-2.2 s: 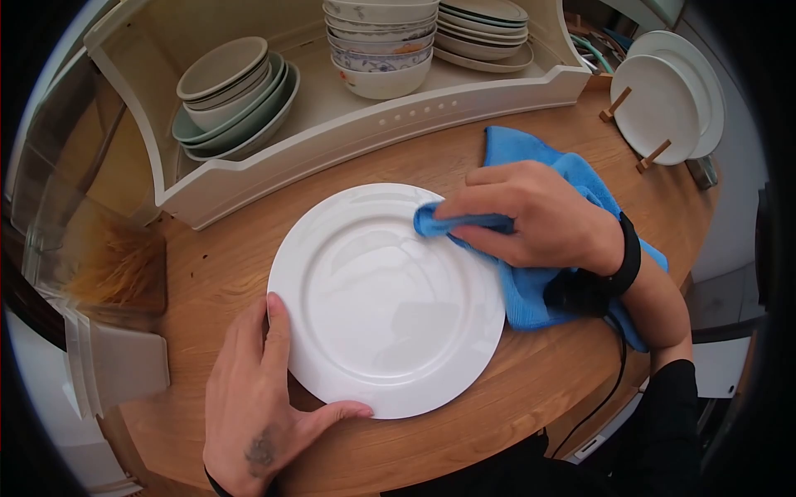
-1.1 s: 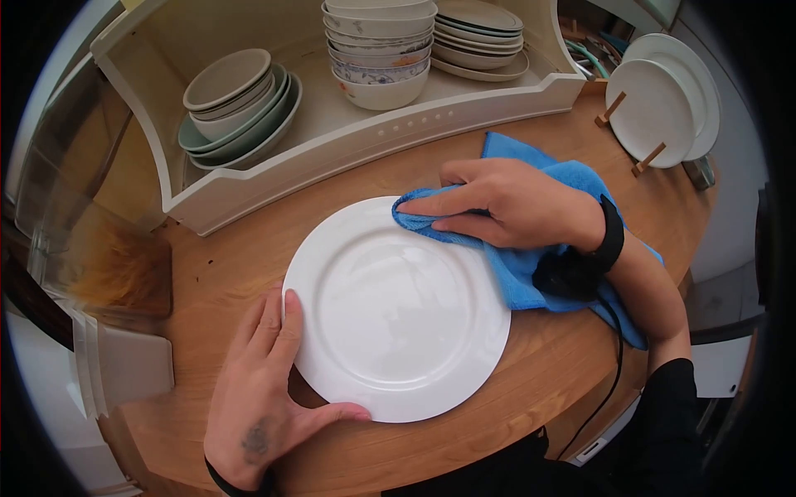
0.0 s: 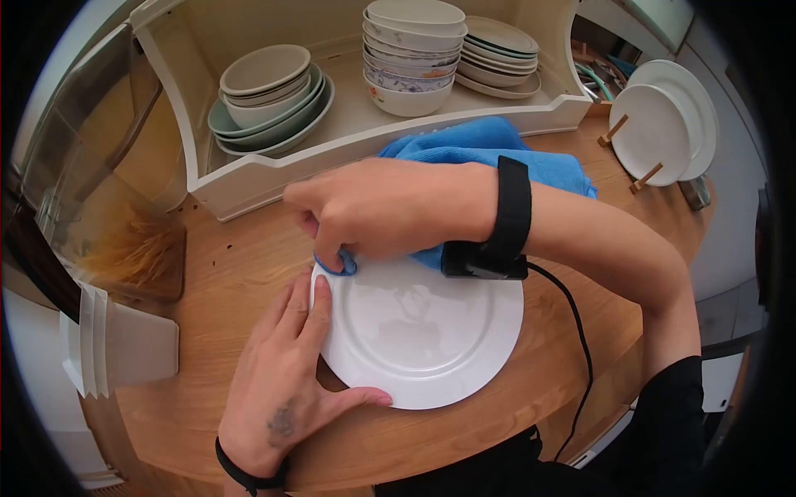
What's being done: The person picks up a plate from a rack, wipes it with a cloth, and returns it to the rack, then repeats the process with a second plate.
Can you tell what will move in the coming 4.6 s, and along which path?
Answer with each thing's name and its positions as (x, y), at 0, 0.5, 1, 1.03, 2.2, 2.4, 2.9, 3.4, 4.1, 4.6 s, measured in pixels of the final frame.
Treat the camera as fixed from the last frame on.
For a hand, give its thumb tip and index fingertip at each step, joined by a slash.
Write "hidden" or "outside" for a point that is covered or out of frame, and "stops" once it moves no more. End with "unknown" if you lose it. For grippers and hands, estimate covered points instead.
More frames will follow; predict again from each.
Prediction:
plain white plate: (417, 307) (421, 308) (429, 308) (429, 307) (482, 348) (489, 351) (496, 346) (487, 351) (527, 345) (519, 341)
blue cloth: (479, 152) (508, 158) (571, 204) (573, 207) (604, 229) (609, 251) (615, 311) (620, 308) (619, 227) (620, 226)
left hand: (382, 400)/(320, 282) (389, 401)/(321, 284) (391, 402)/(321, 292) (391, 402)/(321, 292) (463, 445)/(453, 427) (481, 443)/(469, 433) (531, 419)/(511, 421) (474, 434)/(462, 415) (531, 444)/(542, 418) (507, 433)/(498, 404)
right hand: (350, 248)/(343, 260) (402, 235)/(385, 245) (513, 281)/(486, 266) (515, 287)/(491, 272) (567, 316)/(532, 302) (574, 349)/(549, 324) (551, 424)/(535, 387) (554, 413)/(540, 384) (569, 269)/(548, 260) (570, 282)/(553, 268)

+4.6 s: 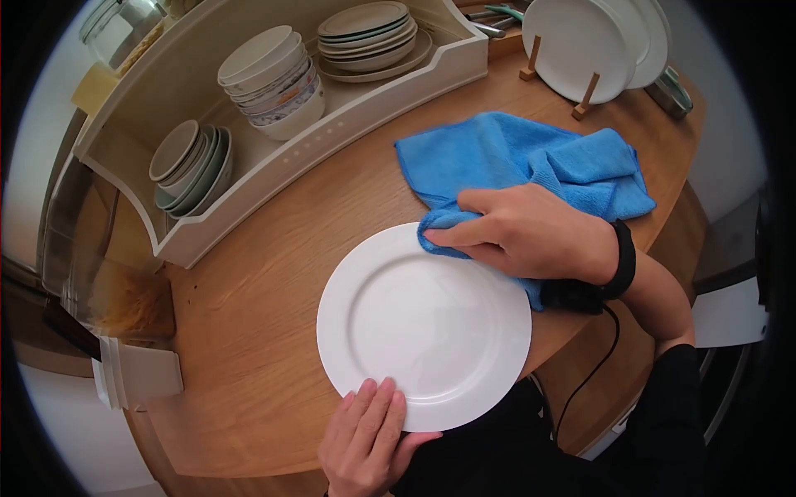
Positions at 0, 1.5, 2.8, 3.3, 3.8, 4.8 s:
plain white plate: (424, 327) (453, 290) (460, 306) (443, 315) (423, 325) (443, 308)
blue cloth: (522, 168) (565, 281) (505, 266) (534, 260) (592, 243) (547, 291)
left hand: (430, 425)/(399, 395) (422, 427)/(404, 420) (420, 433)/(396, 425) (419, 427)/(405, 422) (425, 424)/(412, 422) (426, 423)/(412, 419)
right hand: (469, 253)/(440, 243) (443, 411)/(409, 384) (388, 253)/(363, 244) (470, 281)/(422, 251) (524, 312)/(473, 284) (413, 399)/(376, 379)

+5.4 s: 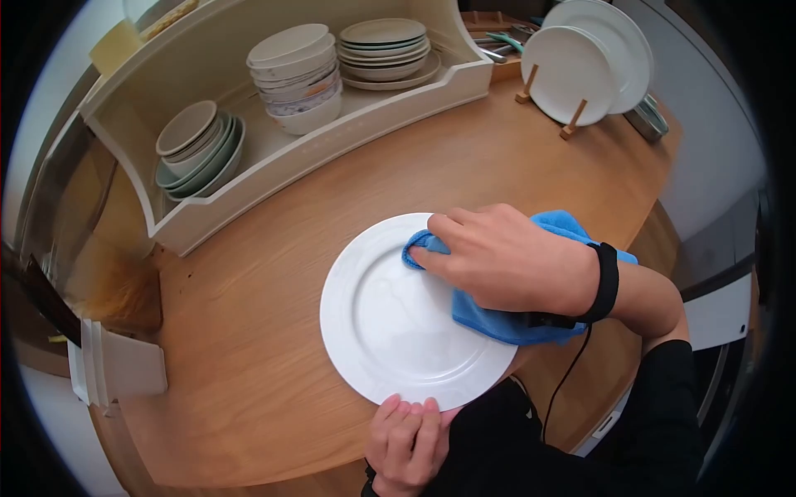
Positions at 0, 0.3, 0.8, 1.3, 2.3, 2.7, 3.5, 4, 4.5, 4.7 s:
plain white plate: (419, 313) (411, 315) (385, 344) (373, 338) (636, 112) (623, 35) (588, 55) (589, 41) stops
blue cloth: (516, 304) (549, 310) (544, 266) (536, 226) stops
right hand: (454, 268)/(436, 250) (512, 294)/(488, 286) unknown

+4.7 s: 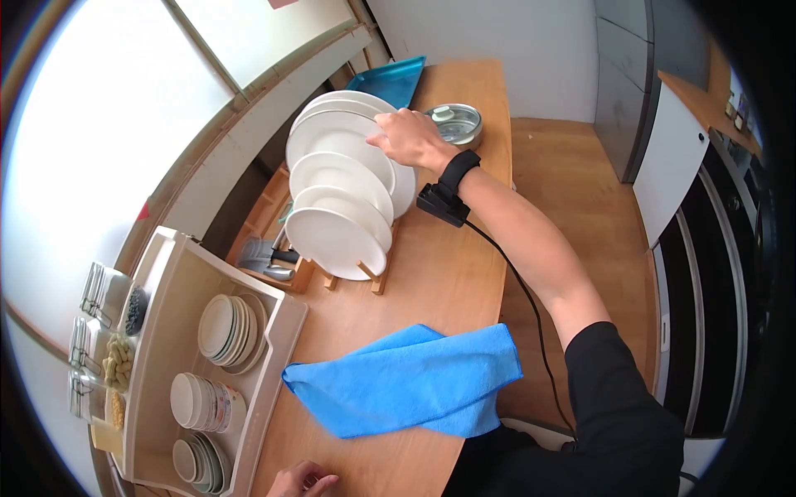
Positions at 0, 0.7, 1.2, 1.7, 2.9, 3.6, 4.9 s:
blue cloth: (408, 381) (408, 381) (408, 381) (408, 381) (357, 401) stops
large silver-rimmed white plate: (346, 144) (219, 163) outside (334, 491) (326, 492) (320, 485) (323, 485)
left hand: (335, 477)/(326, 475) (265, 491)/(272, 488) outside unknown
right hand: (367, 139)/(385, 134) (236, 159)/(271, 132) (307, 465)/(338, 453) (325, 442)/(353, 426) (333, 475)/(311, 468) (330, 462)/(324, 456) (328, 442)/(319, 443)

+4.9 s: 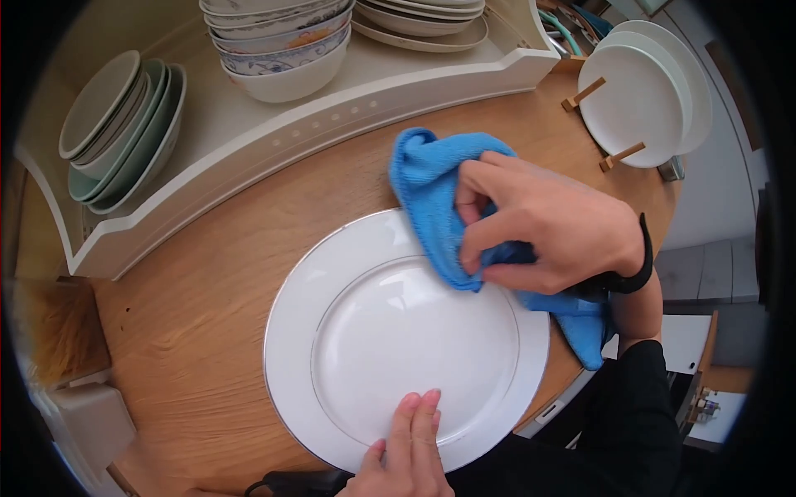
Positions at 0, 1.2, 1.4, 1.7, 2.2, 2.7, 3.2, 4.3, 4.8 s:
blue cloth: (466, 217) (417, 175) (429, 163) (456, 183) (545, 234) (561, 252) (573, 279) (511, 274) (548, 268)
large silver-rimmed white plate: (405, 345) (398, 360) (402, 354) (405, 348) (409, 345) (411, 345) (407, 348) (398, 352) (401, 351)
left hand: (413, 460)/(421, 413) (410, 460)/(420, 411) (432, 461)/(421, 413) (430, 459)/(417, 417) (415, 456)/(423, 413) (414, 466)/(426, 413) (410, 457)/(422, 415) stops
right hand: (495, 271)/(485, 263) (320, 301)/(303, 299) (371, 274)/(356, 267) (416, 264)/(404, 250) (499, 266)/(486, 239) (543, 348)/(513, 302) (552, 357)/(507, 337) (461, 277)/(401, 282) (524, 276)/(480, 261)

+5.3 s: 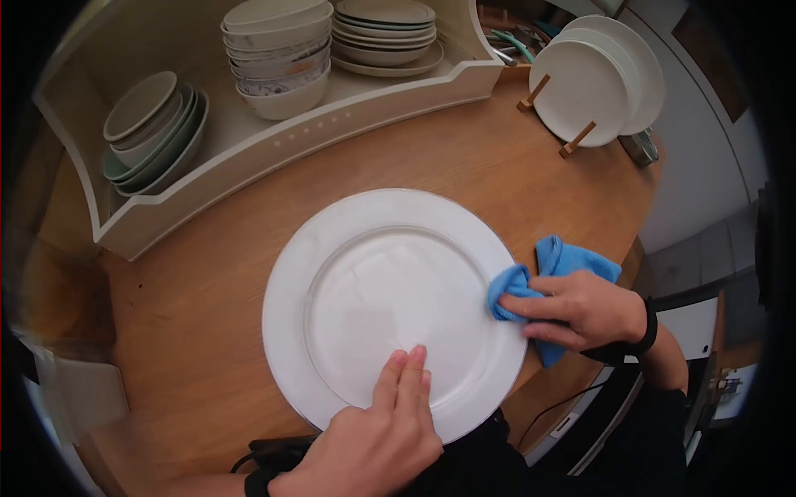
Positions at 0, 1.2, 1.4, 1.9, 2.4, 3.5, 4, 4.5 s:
blue cloth: (557, 273) (519, 294) (528, 302) (517, 365) (522, 333) (510, 345) (498, 337) (513, 339)
left hand: (423, 435)/(418, 371) (405, 414)/(415, 366) (415, 420)/(416, 367) (430, 432)/(422, 370) (413, 421)/(422, 371) (417, 418)/(426, 379) stops
right hand: (530, 329)/(499, 299) (480, 274)/(454, 253) (502, 311)/(482, 289) (493, 407)/(467, 380) (505, 305)/(484, 291) (508, 351)/(470, 333) (457, 278)/(428, 259) (520, 353)/(483, 324)

